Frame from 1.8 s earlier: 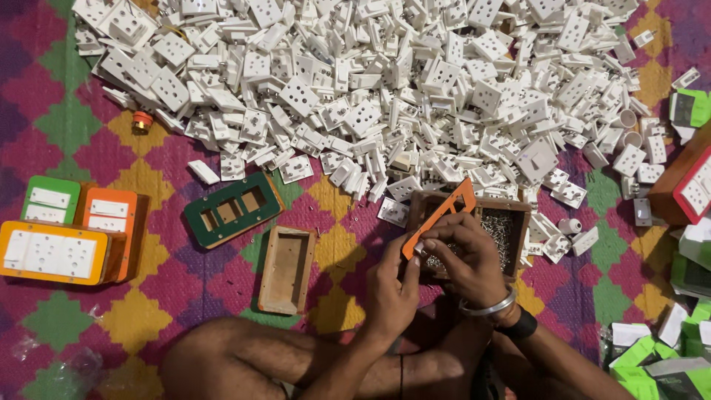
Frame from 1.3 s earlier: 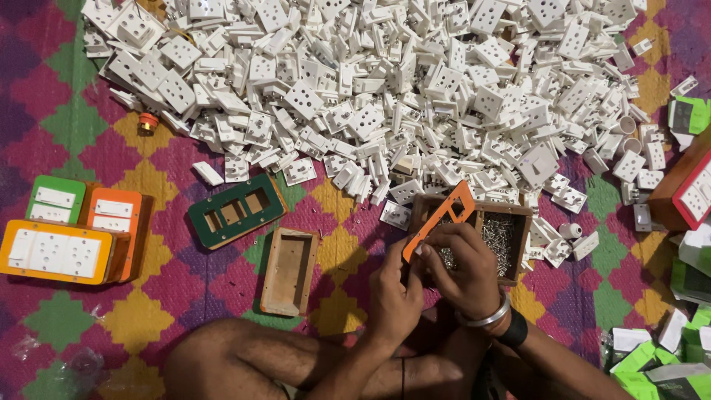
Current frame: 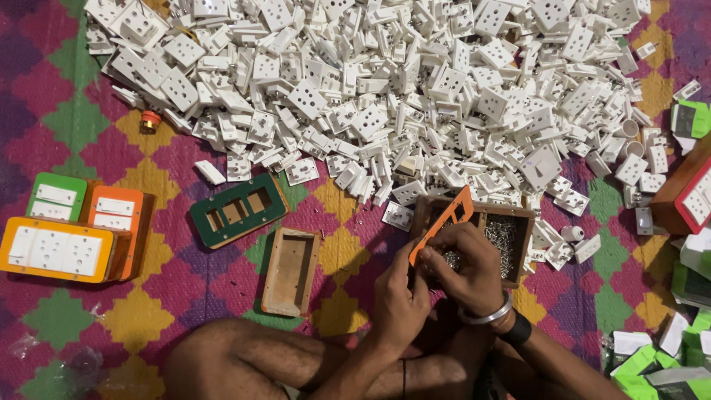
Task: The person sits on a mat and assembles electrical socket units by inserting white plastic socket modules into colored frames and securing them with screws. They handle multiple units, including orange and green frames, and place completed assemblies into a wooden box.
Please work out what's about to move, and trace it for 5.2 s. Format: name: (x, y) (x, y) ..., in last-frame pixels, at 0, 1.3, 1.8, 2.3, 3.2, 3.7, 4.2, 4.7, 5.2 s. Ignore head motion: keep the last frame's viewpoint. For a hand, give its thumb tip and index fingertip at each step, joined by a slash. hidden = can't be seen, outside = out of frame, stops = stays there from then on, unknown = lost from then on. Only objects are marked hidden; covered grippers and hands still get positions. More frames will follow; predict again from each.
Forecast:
orange three-slot faceplate: (442, 224) (446, 226) (438, 213) (438, 214) (442, 229) (417, 248) (385, 235) (411, 233) (400, 237)
white five-pin socket module: hidden hidden hidden hidden hidden hidden (517, 143) (416, 253) (397, 241)
left hand: (422, 266)/(420, 237) (423, 264)/(422, 235) (418, 230)/(414, 208) (417, 228)/(414, 200) (421, 271)/(421, 242) (415, 280)/(393, 220) (389, 259)/(360, 209) (394, 264)/(386, 214) (397, 268)/(375, 218)
right hand: (429, 251)/(437, 244) (441, 253)/(436, 247) (420, 233)/(428, 231) (431, 212)/(437, 206) (439, 244)/(450, 235) (436, 248)/(432, 236) (504, 138)/(511, 125) (426, 255)/(423, 241) (465, 229)/(475, 225)

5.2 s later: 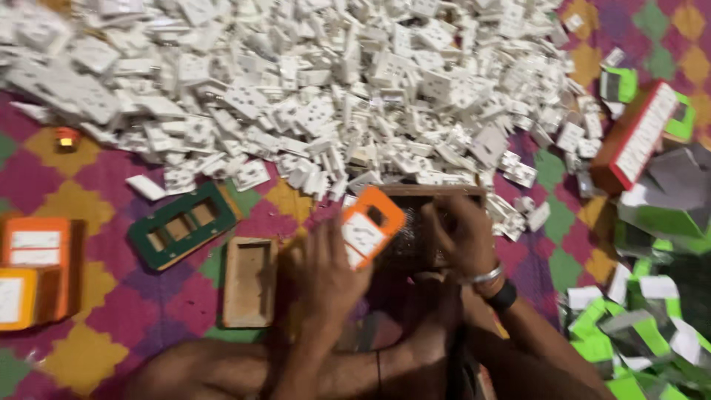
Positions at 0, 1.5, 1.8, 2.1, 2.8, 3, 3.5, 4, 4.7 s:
orange three-slot faceplate: (366, 228) (387, 235) (358, 231) (372, 235) (398, 241) (399, 241) (406, 249) (403, 245) (357, 227)
white five-pin socket module: (362, 232) (383, 242) (353, 237) (366, 241) (396, 260) (398, 260) (402, 257) (400, 246) (358, 226)
left hand: (366, 259)/(337, 212) (384, 260)/(360, 219) (366, 255)/(332, 214) (372, 262)/(344, 217) (374, 276)/(375, 226) (377, 276)/(379, 228) (382, 279)/(384, 230) (409, 283)/(407, 255) (331, 237)/(341, 218)
right hand: (427, 212)/(436, 206) (396, 256)/(409, 237) (447, 215)/(454, 210) (448, 227)/(445, 220) (401, 252)/(397, 242) (400, 250)/(401, 240) (398, 249)/(407, 222) (436, 223)/(426, 207) (394, 240)/(390, 236)

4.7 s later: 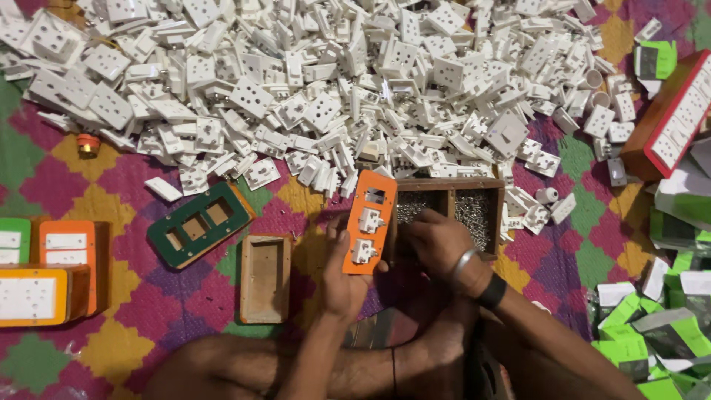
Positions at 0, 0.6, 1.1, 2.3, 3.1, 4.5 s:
orange three-slot faceplate: (369, 222) (380, 228) (380, 230) (366, 224) (383, 226) (400, 234)
white five-pin socket module: (370, 221) (380, 226) (381, 227) (366, 221) (384, 225) (402, 237)
left hand: (343, 233)/(353, 213) (348, 237)/(377, 224) (348, 239)/(374, 224) (332, 231)/(361, 212) (362, 238)/(369, 222) (388, 249)/(395, 236)
right hand: (409, 235)/(404, 230) (412, 230)/(407, 227) (402, 229)/(400, 233) (407, 259)/(402, 255) (425, 234)/(420, 227) (406, 244)/(409, 235)

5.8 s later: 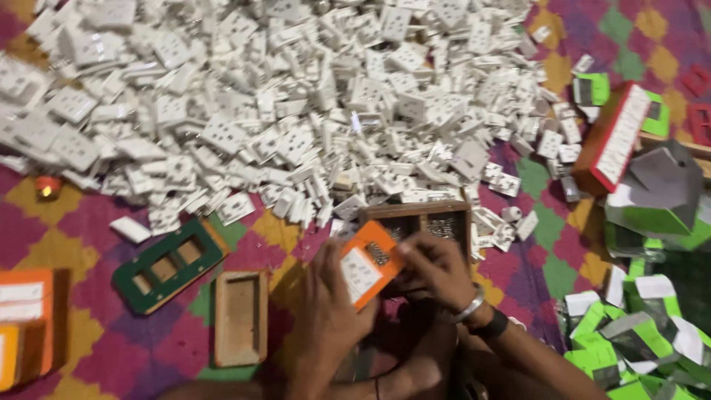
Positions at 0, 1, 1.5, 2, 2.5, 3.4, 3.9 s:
orange three-slot faceplate: (364, 264) (347, 254) (348, 255) (352, 253) (353, 249) (367, 256) (360, 255)
white five-pin socket module: (360, 270) (340, 259) (343, 260) (346, 258) (348, 255) (363, 260) (357, 260)
white rocker switch module: hidden hidden hidden (381, 211) (378, 247) (382, 248) (374, 245)
left hand: (372, 289)/(337, 242) (347, 273)/(318, 236) (351, 278)/(319, 237) (353, 273)/(323, 233) (343, 270)/(322, 231) (365, 278)/(338, 236) (357, 274)/(331, 236)
right hand: (407, 252)/(401, 254) (424, 155)/(431, 157) (353, 152)/(370, 143) (400, 210)/(389, 203) (398, 262)/(399, 259) (408, 235)/(402, 233) (385, 252)/(383, 245)

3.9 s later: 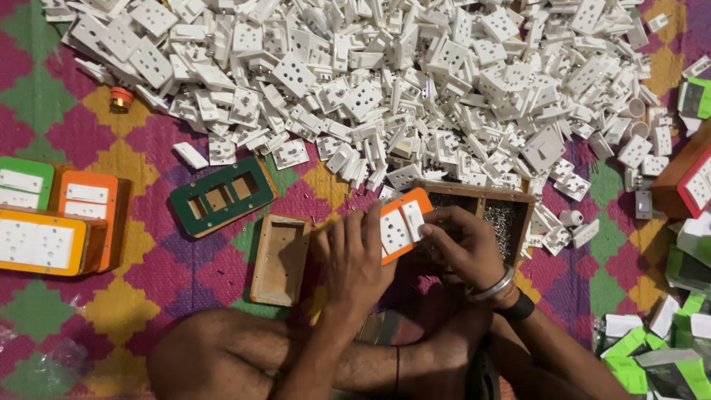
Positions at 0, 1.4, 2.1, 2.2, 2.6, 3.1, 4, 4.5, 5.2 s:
orange three-slot faceplate: (398, 228) (397, 229) (409, 236) (410, 236) (413, 236) (418, 237) (416, 240) (426, 248) (420, 255)
white five-pin socket module: (394, 231) (390, 234) (403, 240) (405, 240) (408, 242) (410, 243) (408, 244) (422, 252) (411, 259)
white rocker switch module: (414, 220) (408, 218) (420, 227) (421, 226) (423, 228) (429, 229) (427, 233) (439, 245) (429, 246)
left hand: (391, 246)/(374, 202) (404, 251)/(375, 202) (400, 257)/(386, 206) (401, 258)/(386, 207) (402, 258)/(391, 209) (411, 255)/(394, 212) (405, 260)/(393, 210) (414, 268)/(409, 219) (415, 276)/(399, 226)
right hand: (424, 229)/(424, 223) (478, 236)/(478, 230) (448, 247)/(449, 235) (438, 250)/(438, 241) (441, 249)/(436, 240) (436, 246)/(455, 229) (480, 238)/(486, 224) (444, 240)/(441, 230) (452, 227)/(453, 211)

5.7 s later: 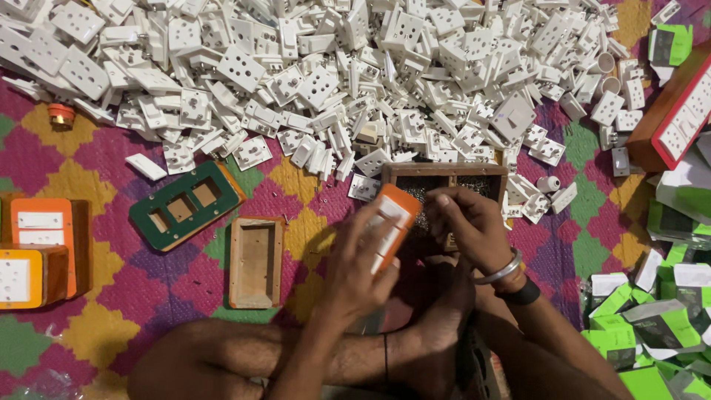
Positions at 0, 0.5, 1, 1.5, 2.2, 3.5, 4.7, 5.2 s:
orange three-slot faceplate: (384, 230) (358, 224) (374, 232) (377, 233) (370, 229) (390, 238) (400, 240) (405, 249)
white five-pin socket module: (383, 236) (361, 221) (378, 230) (380, 230) (373, 223) (394, 235) (402, 240) (410, 248)
white rocker switch module: (393, 212) (366, 195) (385, 204) (387, 204) (377, 197) (402, 211) (409, 213) (419, 225)
left hand: (394, 261)/(395, 216) (343, 232)/(366, 204) (355, 242)/(382, 232) (360, 242)/(386, 234) (343, 232)/(374, 211) (382, 248)/(384, 202) (403, 263)/(401, 214) (405, 266)/(405, 217)
right hand: (441, 201)/(428, 196) (413, 221)/(410, 220) (411, 206)/(405, 206) (405, 206)/(405, 205) (410, 238)/(399, 201) (435, 214)/(433, 208) (416, 207)/(423, 211) (428, 209)/(436, 206)

